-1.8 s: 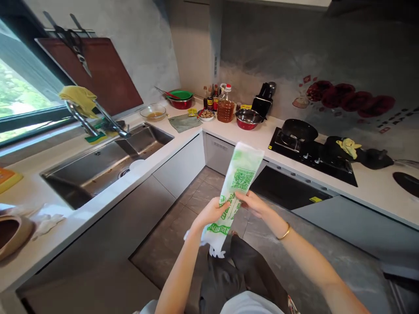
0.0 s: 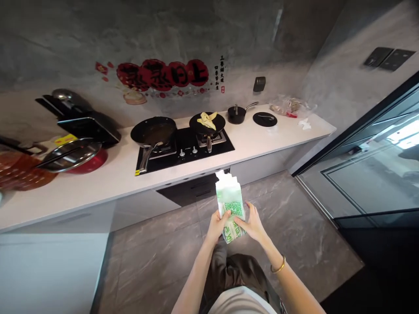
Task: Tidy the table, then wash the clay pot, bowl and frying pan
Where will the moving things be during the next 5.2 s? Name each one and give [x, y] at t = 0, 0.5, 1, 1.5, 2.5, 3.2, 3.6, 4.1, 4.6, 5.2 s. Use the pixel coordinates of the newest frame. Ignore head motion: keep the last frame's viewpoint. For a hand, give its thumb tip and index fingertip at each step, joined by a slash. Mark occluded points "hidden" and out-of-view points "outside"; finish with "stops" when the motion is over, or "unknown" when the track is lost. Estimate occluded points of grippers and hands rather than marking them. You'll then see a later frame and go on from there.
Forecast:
white plastic bag with green print: [230, 206] [274, 172] [310, 173] [302, 149] [292, 135] [293, 134] [296, 135] [292, 136] [291, 133] [290, 130]
crumpled clear plastic wrap: [270, 130] [270, 130] [270, 130] [270, 130] [270, 130] [270, 130] [270, 131] [273, 131] [309, 139] [297, 137]
left hand: [233, 211]/[233, 211] [262, 190]/[259, 193] [286, 160]/[284, 161] [297, 133]/[289, 134] [292, 134]/[289, 138] [293, 133]/[292, 132] [297, 136]/[292, 133] [298, 139]/[291, 134] unknown
right hand: [236, 217]/[239, 209] [276, 171]/[273, 171] [326, 168]/[321, 166] [309, 154]/[306, 155] [295, 136]/[294, 137] [304, 124]/[301, 124] [279, 124]/[275, 120] [279, 123]/[276, 123] [301, 130]/[299, 131] [294, 128]/[294, 127]

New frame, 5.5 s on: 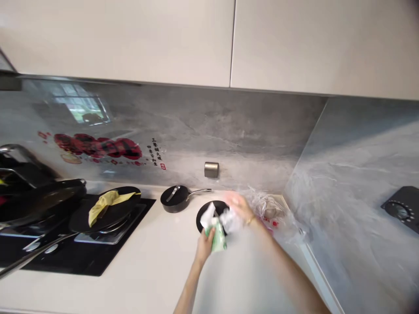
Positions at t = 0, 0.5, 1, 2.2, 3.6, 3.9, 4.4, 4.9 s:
white plastic bag with green print: [215, 229] [140, 165] outside outside hidden hidden hidden hidden
crumpled clear plastic wrap: [232, 220] [235, 119] hidden hidden [240, 156] [230, 259] outside outside
upper cabinet door: [321, 45] outside hidden hidden [279, 111] hidden hidden hidden
left hand: [212, 229]/[213, 229] [140, 174]/[140, 164] [227, 43]/[226, 1] outside [240, 118]/[244, 105] [209, 265]/[211, 247] outside outside
right hand: [225, 201]/[223, 194] [256, 70]/[240, 94] unknown

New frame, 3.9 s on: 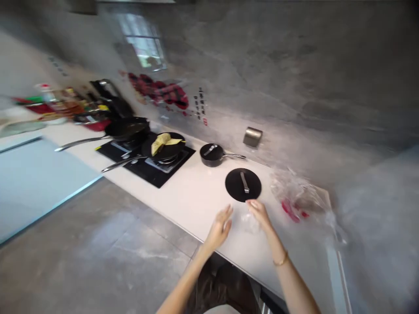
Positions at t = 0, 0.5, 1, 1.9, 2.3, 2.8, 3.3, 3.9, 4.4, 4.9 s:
crumpled clear plastic wrap: [249, 222] [158, 235] [58, 217] outside outside hidden hidden hidden hidden hidden
left hand: [231, 220]/[236, 206] [156, 240]/[155, 229] [31, 233]/[30, 222] outside outside unknown
right hand: [246, 200]/[247, 202] [157, 218]/[161, 216] [71, 200]/[86, 198] outside outside outside outside outside outside outside

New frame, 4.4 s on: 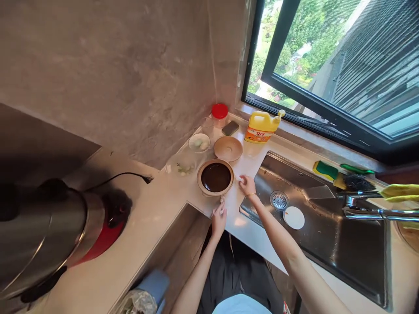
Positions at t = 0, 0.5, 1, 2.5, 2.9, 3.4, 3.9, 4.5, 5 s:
crumpled white tissue scraps: [223, 200] [223, 215] outside hidden hidden hidden hidden hidden hidden
left hand: [225, 209]/[226, 201] [229, 216]/[226, 212] outside [287, 231]/[292, 231] [324, 209]/[329, 208] unknown
right hand: [240, 182]/[238, 178] [231, 226]/[225, 212] outside/[143, 313] unknown

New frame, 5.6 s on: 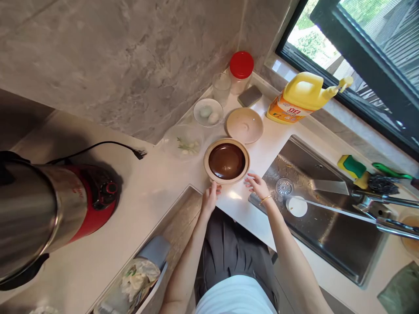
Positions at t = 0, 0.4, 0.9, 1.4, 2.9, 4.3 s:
clay pot with dark brown interior: [227, 161] [229, 161] [251, 171] [264, 177] [323, 194] [318, 201]
left hand: [215, 181]/[222, 188] [216, 174]/[218, 181] [232, 195]/[224, 185] [242, 201]/[234, 191] [308, 191]/[303, 185] [327, 202]/[316, 189]
right hand: [248, 178]/[247, 175] [240, 172]/[243, 172] [257, 166]/[256, 166] [267, 174]/[267, 171] [326, 202]/[327, 201] [342, 202]/[335, 199]

